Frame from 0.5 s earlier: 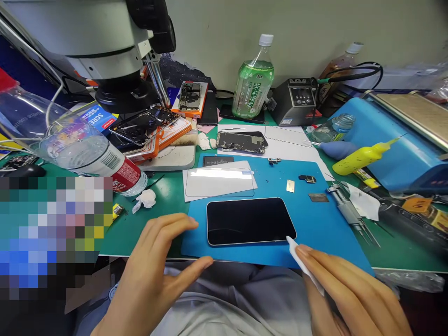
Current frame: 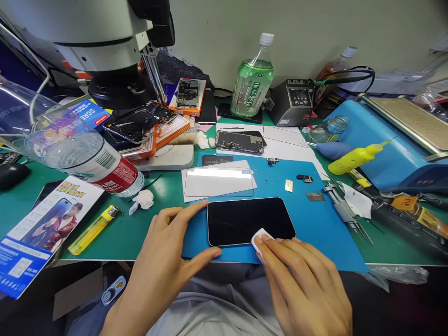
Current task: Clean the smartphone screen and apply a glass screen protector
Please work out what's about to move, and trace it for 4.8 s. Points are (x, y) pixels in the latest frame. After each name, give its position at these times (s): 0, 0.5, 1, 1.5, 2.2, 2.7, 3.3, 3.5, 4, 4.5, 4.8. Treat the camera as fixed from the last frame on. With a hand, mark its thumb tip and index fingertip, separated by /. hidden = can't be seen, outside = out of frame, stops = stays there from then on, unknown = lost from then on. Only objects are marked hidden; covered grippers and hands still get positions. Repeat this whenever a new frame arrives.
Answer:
small white cleaning wipe: (260, 240) (273, 240) (266, 241) (267, 240) (287, 237) (280, 234) (274, 225) (220, 231) (214, 228) (222, 215) (259, 207)
left hand: (213, 241)/(204, 200) (208, 240)/(204, 202) (208, 239)/(204, 202) (208, 240)/(203, 202) (208, 240)/(203, 202) (205, 242)/(203, 203) (183, 238)/(202, 203) (182, 239)/(205, 205) (182, 241)/(205, 203) (181, 239)/(204, 203) (187, 240)/(202, 202)
right hand: (271, 251)/(263, 242) (273, 252)/(264, 243) (278, 250)/(264, 242) (282, 254)/(263, 243) (288, 246)/(277, 238) (262, 250)/(267, 231) (251, 251)/(263, 223) (208, 263)/(221, 228) (204, 258)/(215, 226) (215, 242)/(224, 212) (243, 227)/(249, 203)

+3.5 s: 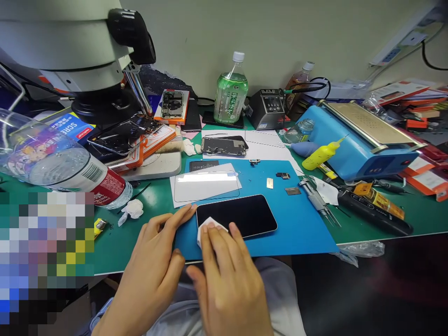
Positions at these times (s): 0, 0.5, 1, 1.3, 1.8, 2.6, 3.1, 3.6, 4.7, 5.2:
small white cleaning wipe: (209, 230) (202, 227) (209, 214) (242, 203) (200, 213) (261, 210) (269, 230) (268, 225) (284, 233) (238, 277)
left hand: (173, 242)/(193, 207) (173, 244)/(193, 205) (173, 242)/(192, 205) (179, 242)/(191, 204) (190, 240)/(189, 201) (201, 237)/(189, 198) stops
right hand: (199, 260)/(209, 227) (195, 256)/(204, 225) (204, 240)/(211, 212) (229, 223)/(234, 201) (197, 237)/(195, 211) (265, 226)/(259, 202) (271, 252)/(269, 226) (266, 239)/(265, 227) (292, 240)/(289, 232) (259, 271)/(244, 271)

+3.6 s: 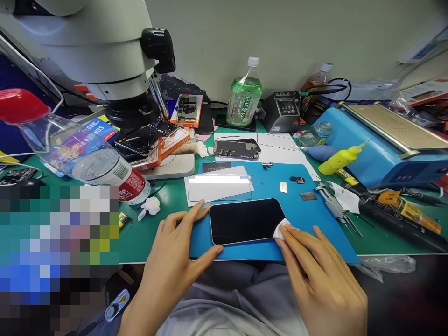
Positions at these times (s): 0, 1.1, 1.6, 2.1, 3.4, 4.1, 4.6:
small white cleaning wipe: (281, 230) (299, 240) (252, 279) hidden (341, 237) (284, 229) (279, 219)
right hand: (280, 244)/(279, 232) (307, 247)/(304, 239) (273, 276)/(257, 274) unknown

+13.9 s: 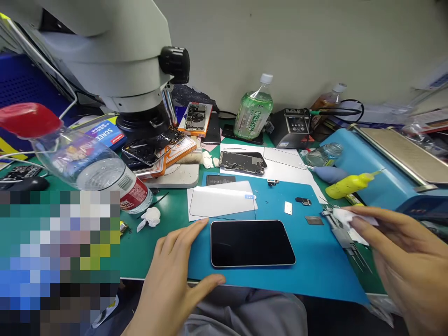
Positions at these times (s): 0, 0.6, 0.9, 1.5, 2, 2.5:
small white cleaning wipe: hidden (331, 197) (326, 171) (290, 148) (291, 151) (239, 182)
left hand: (211, 263)/(205, 221) (205, 257)/(204, 224) (191, 241)/(198, 220) (193, 213)/(198, 187) (201, 216)/(206, 186) (200, 218)/(205, 185)

